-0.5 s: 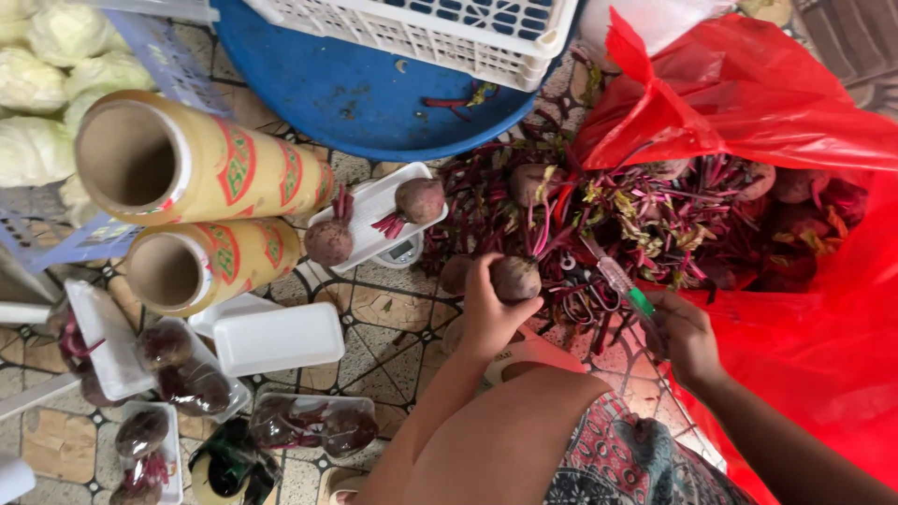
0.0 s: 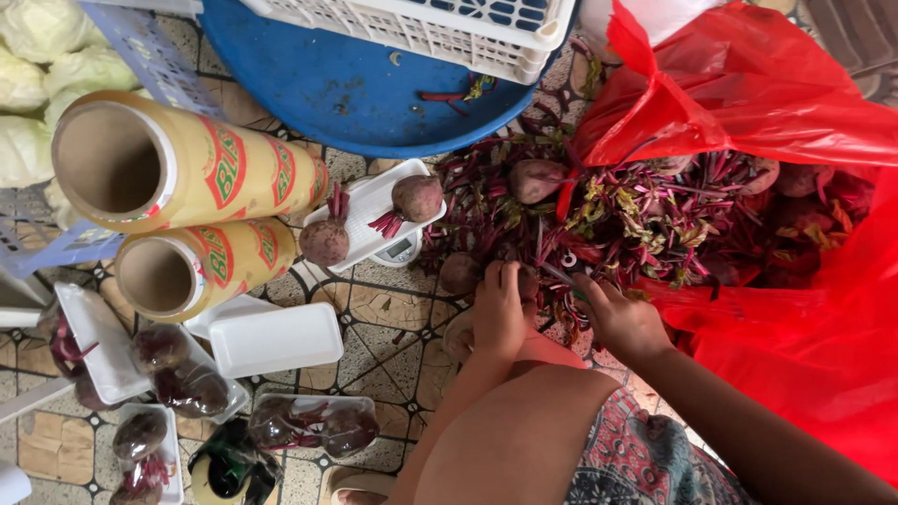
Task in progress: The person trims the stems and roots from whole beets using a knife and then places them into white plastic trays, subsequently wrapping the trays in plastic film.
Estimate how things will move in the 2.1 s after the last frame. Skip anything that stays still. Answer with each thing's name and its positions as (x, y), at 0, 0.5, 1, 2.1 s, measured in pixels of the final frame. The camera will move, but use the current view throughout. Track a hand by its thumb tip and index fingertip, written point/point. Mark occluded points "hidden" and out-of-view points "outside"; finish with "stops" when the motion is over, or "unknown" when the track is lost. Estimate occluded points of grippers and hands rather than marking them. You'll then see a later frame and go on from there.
green-handled knife: (570, 282) (560, 279) (581, 297) hidden
small trimmed beet: (522, 282) (513, 280) (513, 296) (325, 242)
beet with short stems: (324, 241) (324, 241) (324, 241) (361, 202)
left hand: (527, 301)/(515, 270) (516, 296)/(514, 278) (531, 308)/(498, 280) (334, 253)/(297, 229)
right hand: (581, 300)/(580, 279) (577, 291)/(570, 273) (599, 315)/(596, 304) (390, 216)/(343, 188)

